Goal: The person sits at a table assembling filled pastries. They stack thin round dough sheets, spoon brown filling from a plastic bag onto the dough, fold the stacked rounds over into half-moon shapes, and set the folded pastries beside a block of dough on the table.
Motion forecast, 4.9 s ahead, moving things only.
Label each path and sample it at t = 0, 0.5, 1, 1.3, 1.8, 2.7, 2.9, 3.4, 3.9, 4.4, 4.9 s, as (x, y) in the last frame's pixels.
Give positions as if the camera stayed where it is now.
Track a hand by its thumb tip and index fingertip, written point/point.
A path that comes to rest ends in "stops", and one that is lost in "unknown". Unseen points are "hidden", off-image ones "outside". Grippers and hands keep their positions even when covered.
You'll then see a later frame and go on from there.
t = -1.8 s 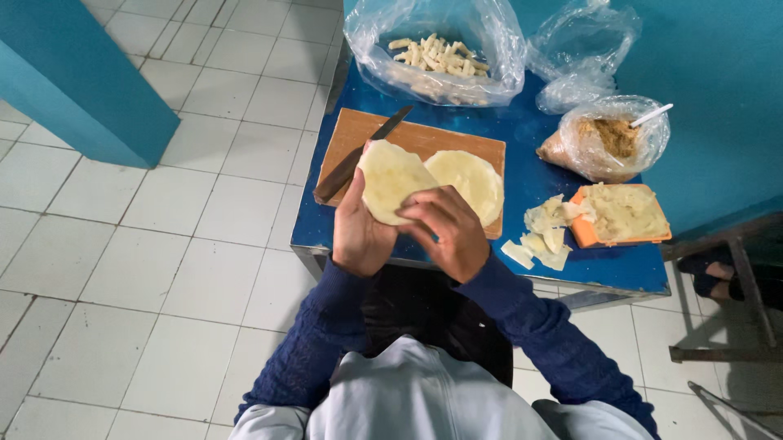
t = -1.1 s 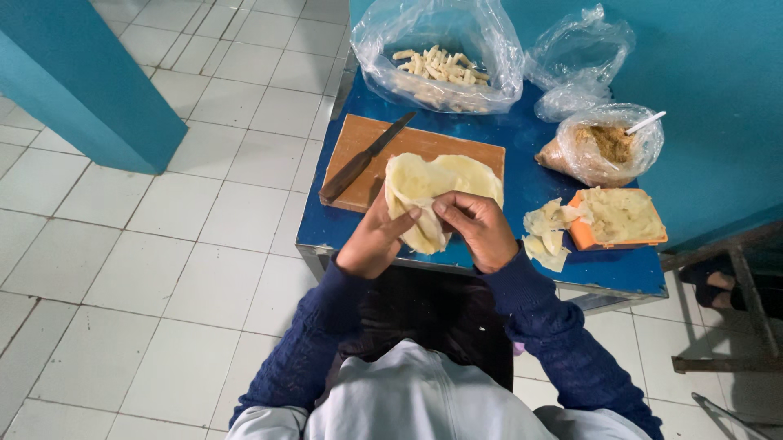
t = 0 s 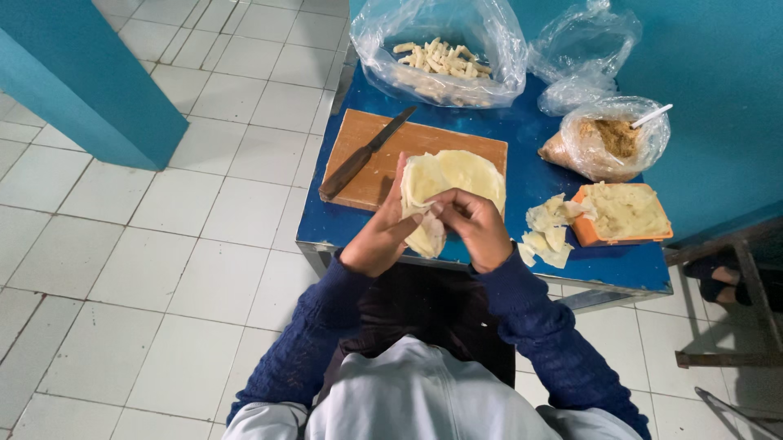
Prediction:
stack of round dough sheets: (422, 199) (424, 190) (419, 208) (416, 201) (407, 202) (397, 195) (398, 194) (378, 188) (335, 191) (327, 202) (337, 207)
thin round dough sheet: hidden hidden (443, 202) (443, 208) (436, 209) (434, 204) (434, 207) (439, 207) (510, 181) (463, 187) (459, 191)
left hand: (424, 220)/(406, 155) (416, 202)/(425, 177) (413, 202)/(420, 185) (403, 184)/(403, 179) (382, 183)/(386, 185) (374, 181)/(371, 178) (382, 183)/(380, 182) (341, 169)/(343, 168) (288, 165)/(302, 163) (279, 179)/(296, 178) (290, 183)/(308, 182)
right hand: (438, 207)/(430, 207) (419, 202)/(436, 194) (452, 187)/(450, 189) (470, 190)/(456, 188) (454, 180)/(457, 184) (448, 188)/(445, 193) (456, 195)/(440, 184) (454, 192)/(452, 196) (525, 165)/(515, 155) (454, 211)/(451, 194) (459, 169)/(466, 165)

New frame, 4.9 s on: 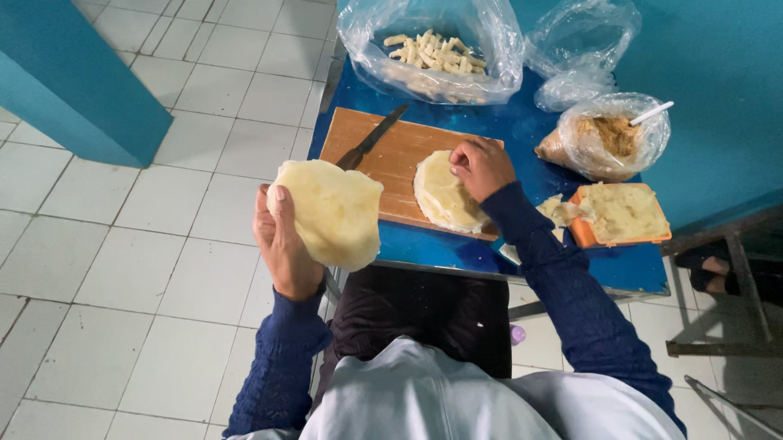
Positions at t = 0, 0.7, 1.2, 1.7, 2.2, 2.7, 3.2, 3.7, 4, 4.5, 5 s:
stack of round dough sheets: (328, 213) (340, 221) (357, 225) (377, 217) (403, 195) (419, 210) (422, 213) (427, 225) (423, 221) (412, 218) (413, 217)
left hand: (278, 190)/(297, 188) (291, 196)/(310, 200) (311, 198)/(331, 189) (336, 203)/(357, 182) (375, 206)/(402, 184) (416, 214)/(420, 193) (422, 226)/(421, 203) (418, 224)/(420, 228) (418, 234)/(417, 232) (388, 222)/(397, 211) (386, 231)/(391, 217)
right hand: (454, 167)/(460, 163) (458, 153)/(461, 146) (496, 188)/(509, 187) (442, 200)/(448, 199) (404, 222)/(410, 210) (442, 209)/(433, 205) (437, 206)/(436, 211) (430, 231)/(435, 228) (432, 224)/(432, 227) (464, 213)/(454, 214) (446, 219)/(433, 200)

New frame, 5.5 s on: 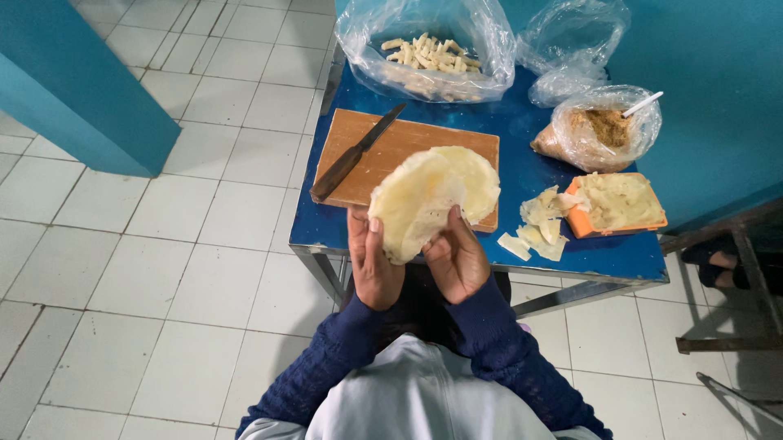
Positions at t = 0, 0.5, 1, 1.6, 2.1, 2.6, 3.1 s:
stack of round dough sheets: (406, 205) (391, 198) (332, 195) (343, 197) (352, 202) (365, 202) (378, 194)
thin round dough sheet: (432, 209) (427, 215) (520, 155) (458, 183) stops
left hand: (374, 220)/(378, 200) (348, 205)/(358, 197) (276, 200)/(308, 172) (301, 206)/(323, 178) (307, 209)/(333, 183) (323, 206)/(344, 181) (353, 208)/(360, 188)
right hand: (457, 212)/(440, 195) (454, 221)/(440, 204) (531, 161)/(526, 143) (446, 221)/(442, 195) (434, 164)/(436, 166) (431, 165)/(428, 162) (383, 219)/(389, 192)

